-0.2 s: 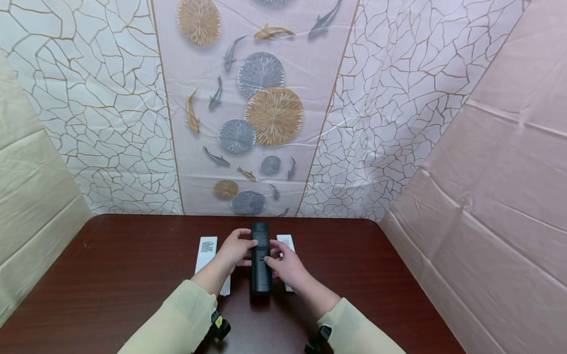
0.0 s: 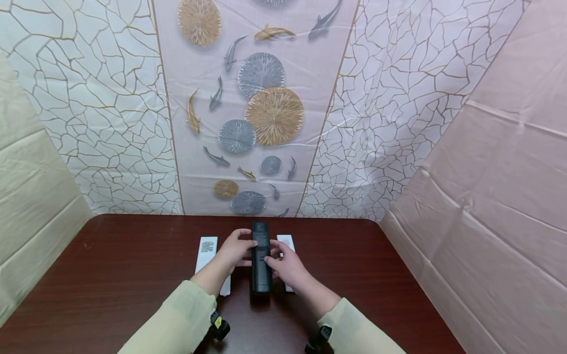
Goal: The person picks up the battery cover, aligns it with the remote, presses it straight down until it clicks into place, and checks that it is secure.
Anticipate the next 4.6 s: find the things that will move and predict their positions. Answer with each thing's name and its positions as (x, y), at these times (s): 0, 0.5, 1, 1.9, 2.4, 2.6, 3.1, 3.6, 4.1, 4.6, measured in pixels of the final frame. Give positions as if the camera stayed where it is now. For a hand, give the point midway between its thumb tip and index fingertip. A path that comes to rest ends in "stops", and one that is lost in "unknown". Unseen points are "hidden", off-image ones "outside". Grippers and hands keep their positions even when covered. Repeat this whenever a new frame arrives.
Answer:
left hand: (260, 235) (257, 238) (257, 241) (256, 242) (256, 244) (256, 244) (257, 244) (257, 251) (244, 260) (233, 258)
right hand: (272, 247) (277, 250) (292, 261) (298, 265) (297, 265) (297, 265) (296, 265) (290, 264) (284, 267) (274, 268)

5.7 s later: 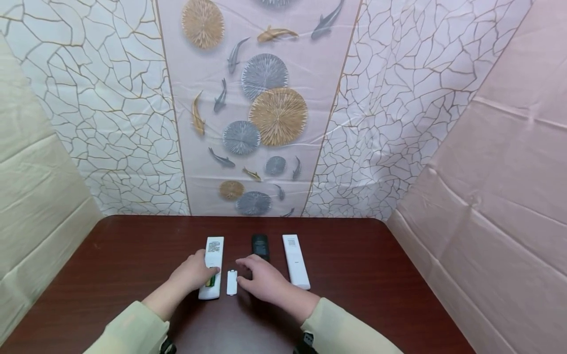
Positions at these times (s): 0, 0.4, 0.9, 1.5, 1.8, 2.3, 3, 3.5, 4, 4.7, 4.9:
white battery cover: (232, 282) (231, 282) (230, 282) (231, 283) (230, 283) (230, 281) (231, 282) (232, 283) (234, 281) (241, 277) (244, 277)
left hand: (217, 261) (216, 259) (217, 260) (217, 258) (217, 257) (218, 258) (219, 254) (216, 253) (215, 252) (214, 248) (215, 246)

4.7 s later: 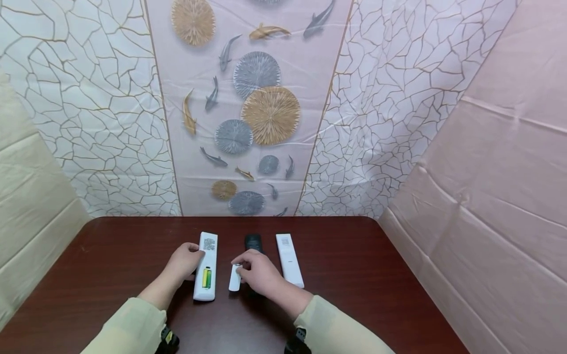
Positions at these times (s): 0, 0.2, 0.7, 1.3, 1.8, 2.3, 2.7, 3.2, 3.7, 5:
white remote control: (206, 266) (208, 265) (213, 260) (213, 261) (214, 262) (216, 263) (220, 263) stops
white battery cover: (235, 277) (238, 277) (240, 276) (240, 274) (235, 270) (225, 271) stops
left hand: (207, 249) (208, 247) (213, 243) (214, 242) (215, 243) (217, 244) (221, 246) stops
right hand: (241, 266) (243, 265) (247, 264) (246, 262) (242, 257) (232, 256) (228, 259) (226, 263) (227, 264) (236, 249)

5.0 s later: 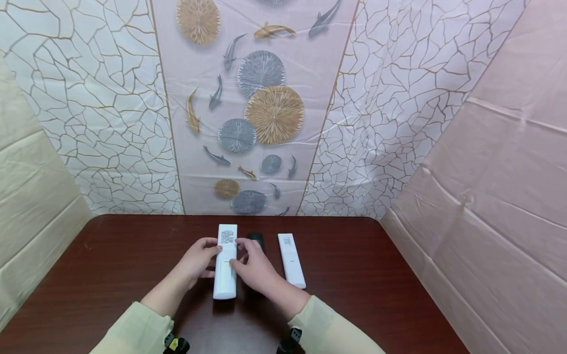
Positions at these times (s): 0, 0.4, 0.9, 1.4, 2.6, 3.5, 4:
white remote control: (226, 262) (227, 261) (227, 261) (228, 261) (218, 265) (214, 265) (211, 267)
white battery cover: (226, 273) (227, 274) (227, 274) (227, 274) (217, 278) (213, 277) (210, 278)
left hand: (227, 243) (228, 242) (227, 241) (228, 242) (220, 246) (216, 248) (212, 251)
right hand: (238, 248) (242, 245) (240, 246) (240, 247) (277, 255) (308, 264) (308, 267)

